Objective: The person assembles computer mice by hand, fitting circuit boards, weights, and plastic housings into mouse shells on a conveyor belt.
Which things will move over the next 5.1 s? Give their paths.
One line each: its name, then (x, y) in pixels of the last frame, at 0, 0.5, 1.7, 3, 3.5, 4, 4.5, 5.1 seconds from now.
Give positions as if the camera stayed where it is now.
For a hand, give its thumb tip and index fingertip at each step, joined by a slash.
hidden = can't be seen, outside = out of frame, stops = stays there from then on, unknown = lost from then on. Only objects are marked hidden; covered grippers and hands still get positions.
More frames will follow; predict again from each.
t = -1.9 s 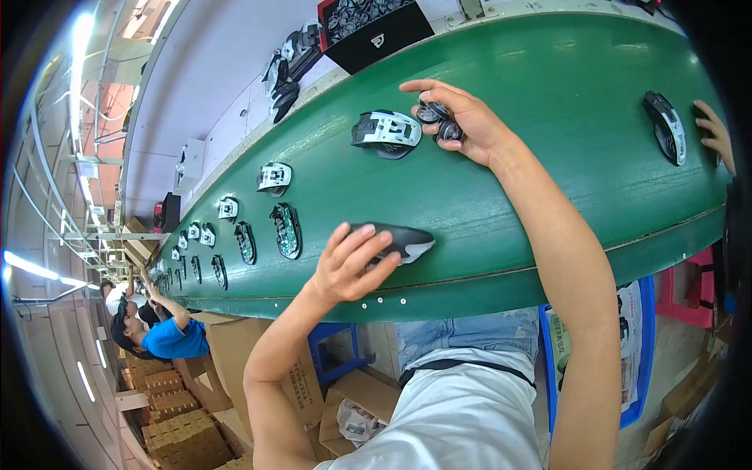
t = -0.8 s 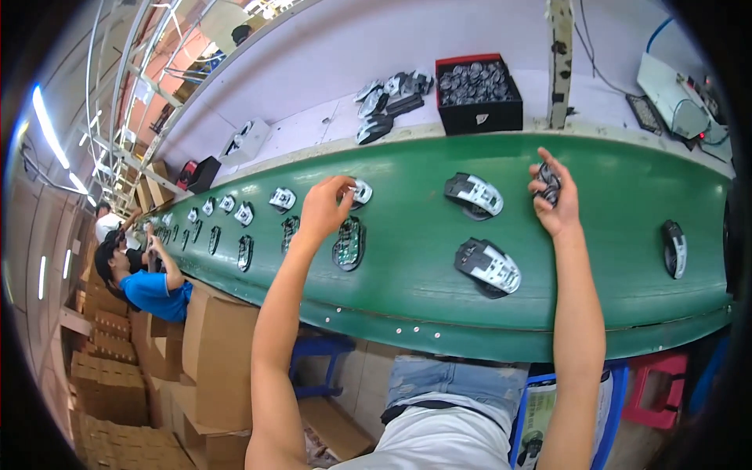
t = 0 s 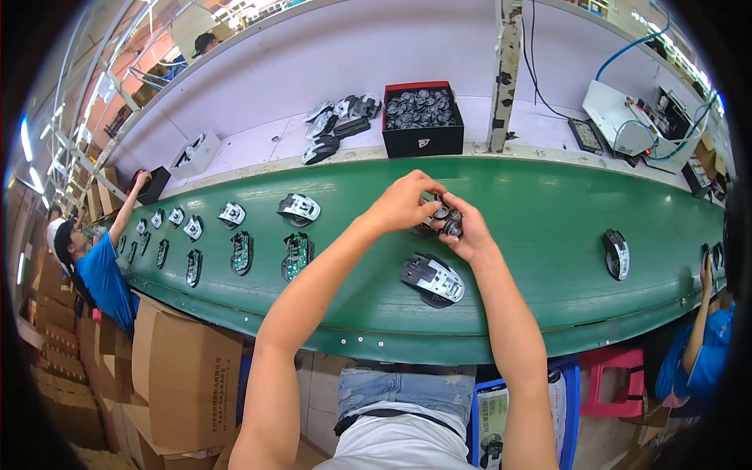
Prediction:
bunch of black scroll wheels: (448, 220) (451, 216) (444, 215) (448, 210) (501, 204) (504, 206) (497, 207) (493, 207)
black and white mouse top shell: (423, 227) (423, 227) (423, 227) (423, 227) (423, 227) (427, 209) (413, 222) (389, 263)
mouse base with green circuit board: (297, 256) (297, 256) (297, 256) (310, 257) (375, 267) (383, 272) stops
single black scroll wheel: hidden (438, 209) (300, 239) (306, 239) (372, 249) stops
left hand: (435, 207)/(442, 192) (445, 213)/(453, 198) (293, 244)/(296, 238) (302, 243)/(306, 230) (403, 225)/(408, 208) (431, 222)/(432, 194) (409, 245)/(413, 207) (366, 272)/(408, 250)
right hand: (448, 193)/(432, 191) (455, 188)/(438, 183) (447, 189)/(430, 186) (448, 185)/(433, 182) (503, 180)/(492, 175) (507, 185)/(498, 182) (500, 186)/(491, 183) (498, 186)/(489, 183)

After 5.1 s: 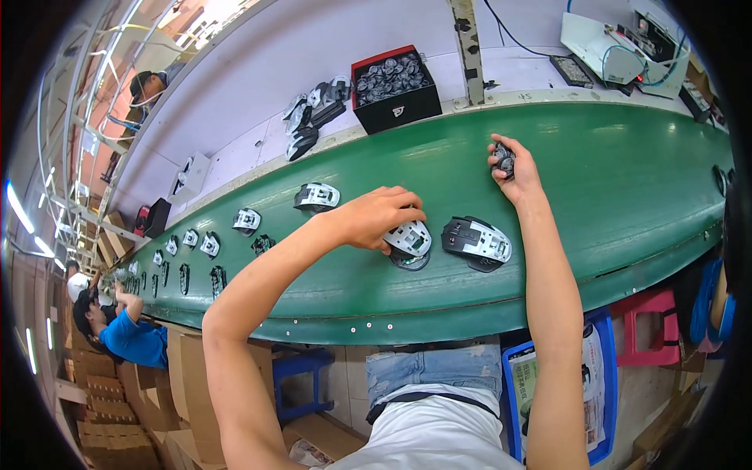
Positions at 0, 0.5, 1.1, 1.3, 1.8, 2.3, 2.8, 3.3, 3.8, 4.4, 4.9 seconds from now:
bunch of black scroll wheels: (503, 159) (501, 155) (376, 288) (388, 290) (352, 293) (355, 299) (347, 305) (345, 306) (340, 310) stops
black and white mouse top shell: (407, 237) (418, 227) (418, 227) (418, 227) (425, 219) (428, 214) (435, 224) (408, 240) (394, 240) (402, 251) (402, 251)
left hand: (385, 252)/(423, 220) (410, 225)/(439, 200) (359, 276)/(370, 258) (369, 270)/(382, 260) (333, 273)/(344, 275) (334, 275)/(348, 281) (328, 281)/(341, 287) (326, 281)/(341, 287) (323, 286)/(335, 291) stops
right hand: (503, 136)/(493, 135) (499, 130)/(490, 129) (364, 301)/(357, 280) (361, 305)/(356, 279) (430, 229)/(413, 197) (427, 222)/(435, 180) (449, 234)/(433, 185) (426, 244)/(425, 206) (423, 227)/(426, 204) (431, 207)/(436, 177) (437, 194)/(440, 178)

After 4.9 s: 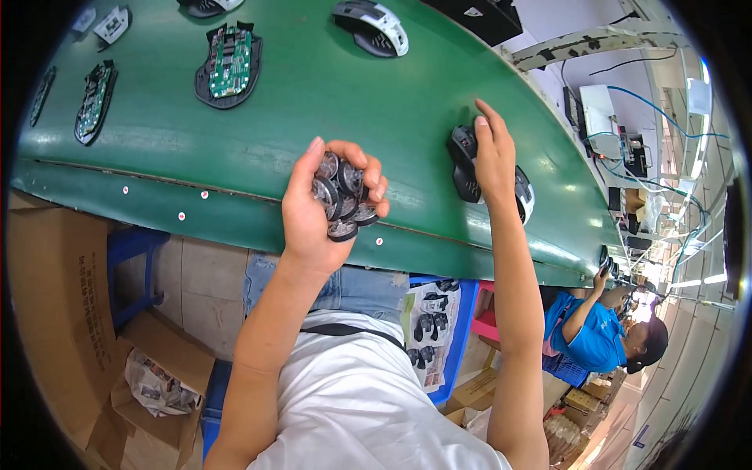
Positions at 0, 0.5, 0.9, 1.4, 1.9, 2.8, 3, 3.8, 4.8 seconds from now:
bunch of black scroll wheels: (341, 195) (342, 194) (352, 184) (359, 183) (345, 185) (275, 227) (259, 209) (256, 210) (240, 203)
mouse base with green circuit board: (228, 66) (228, 66) (228, 66) (228, 66) (228, 66) (228, 66) (228, 66) (228, 66) (211, 120)
single black scroll wheel: hidden hidden hidden (356, 215) (298, 41) (210, 104) (268, 47) (262, 34) (240, 83)
left hand: (310, 138)/(353, 161) (312, 142)/(352, 163) (326, 135)/(362, 152) (335, 135)/(374, 151) (323, 138)/(354, 160) (248, 176)/(293, 219) (233, 159)/(276, 191) (235, 161)/(272, 196) (211, 158)/(248, 183)
right hand: (482, 118)/(480, 103) (482, 141)/(493, 116) (387, 232)/(387, 203) (360, 221)/(360, 196) (322, 63)/(319, 36) (245, 120)/(224, 97) (292, 59)/(279, 42) (283, 50)/(284, 31) (261, 100)/(250, 64)

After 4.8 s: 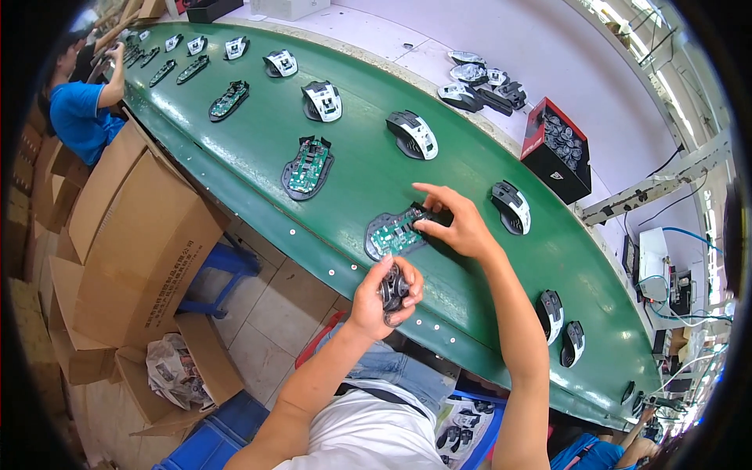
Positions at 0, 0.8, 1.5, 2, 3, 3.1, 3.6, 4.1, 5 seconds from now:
bunch of black scroll wheels: (394, 289) (385, 288) (387, 288) (383, 294) (397, 291) (395, 295) (391, 290) (407, 288) (421, 296)
black and white mouse top shell: (510, 207) (510, 207) (512, 218) (458, 243) (460, 250) (478, 256) (546, 306) stops
mouse base with green circuit board: (397, 233) (447, 247) (449, 257) (449, 257) hidden hidden hidden hidden hidden
single black scroll wheel: (418, 216) (450, 225) (457, 231) hidden hidden hidden hidden hidden hidden
left hand: (383, 253)/(405, 280) (376, 250)/(397, 280) (381, 252)/(399, 281) (378, 256)/(394, 287) (394, 253)/(410, 283) (390, 257)/(407, 288) (389, 251)/(401, 279) (403, 252)/(419, 279) (419, 260)/(439, 285)
right hand: (417, 226)/(416, 197) (452, 237)/(449, 203) (505, 226)/(515, 197) (448, 253)/(473, 223) (458, 246)/(465, 221) (473, 253)/(478, 228) (532, 293)/(550, 271) (558, 324)/(578, 311) (444, 281)/(447, 256)

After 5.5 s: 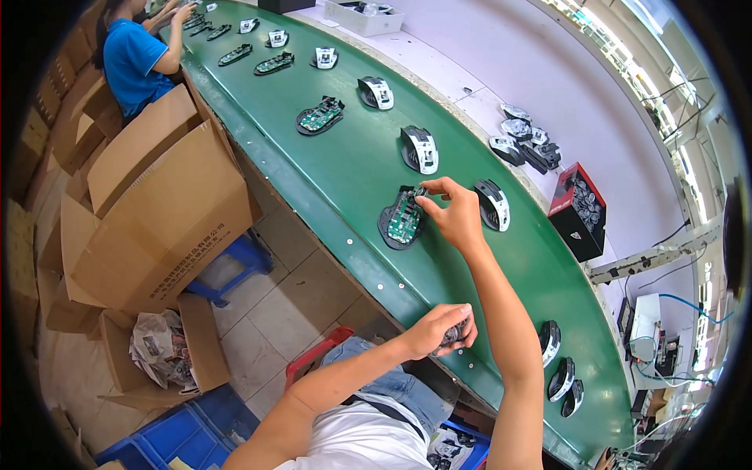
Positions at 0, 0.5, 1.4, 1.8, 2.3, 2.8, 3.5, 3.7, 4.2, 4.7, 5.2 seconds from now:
bunch of black scroll wheels: (455, 334) (457, 337) (453, 334) (450, 331) (398, 254) (440, 242) (469, 316) (467, 322) (474, 344) (467, 348) (466, 328)
black and white mouse top shell: (492, 204) (492, 204) (492, 204) (492, 204) (503, 230) (525, 297) (545, 325) (554, 345) (542, 333) (526, 311) (517, 312)
mouse base with green circuit board: (404, 217) (404, 217) (413, 234) (422, 242) (422, 242) (454, 266) (520, 318) (520, 318) (520, 318) (520, 318) hidden
single black scroll wheel: (419, 193) (424, 204) (424, 213) (431, 224) (431, 224) (464, 248) (522, 298) (522, 298) (522, 298) hidden hidden
left hand: (467, 304)/(462, 333) (469, 308)/(464, 338) (466, 306)/(460, 335) (461, 304)/(456, 332) (397, 218)/(404, 244) (439, 206)/(446, 225) (476, 282)/(475, 305) (476, 288)/(473, 313) (484, 311)/(479, 336) (475, 314)/(472, 339) (472, 294)/(468, 323)
right hand: (420, 200)/(427, 185) (423, 208)/(428, 198) (430, 218)/(421, 202) (460, 217)/(465, 189) (494, 236)/(507, 217) (531, 283)/(521, 271) (556, 317)/(560, 292) (577, 341)/(568, 308) (536, 324)/(555, 305) (513, 307)/(539, 287) (512, 309)/(526, 291)

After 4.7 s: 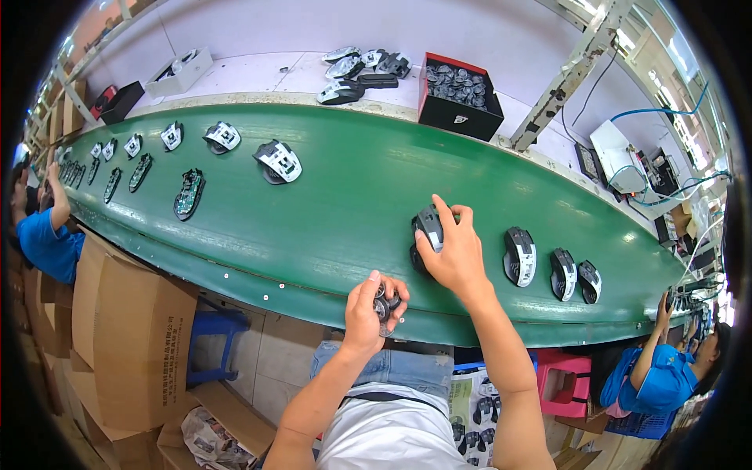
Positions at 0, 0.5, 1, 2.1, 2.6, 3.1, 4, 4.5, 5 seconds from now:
bunch of black scroll wheels: (384, 307) (362, 290) (363, 297) (374, 293) (368, 305) (379, 302) (312, 273) (330, 272) (322, 264)
black and white mouse top shell: (431, 233) (429, 239) (434, 245) (498, 248) stops
single black scroll wheel: hidden hidden hidden hidden hidden hidden (352, 163) (226, 169) (231, 172)
left hand: (369, 270)/(385, 295) (349, 255)/(366, 284) (354, 265)/(370, 293) (361, 256)/(387, 279) (356, 270)/(365, 307) (364, 266)/(377, 302) (288, 250)/(311, 271) (314, 250)/(337, 269) (305, 245)/(327, 268)
right hand: (423, 235)/(440, 198) (425, 237)/(430, 209) (433, 232)/(432, 214) (381, 316)/(380, 288) (478, 261)/(471, 233) (439, 268)/(444, 238) (351, 171)/(351, 154) (222, 175)/(225, 159) (226, 174)/(234, 162)

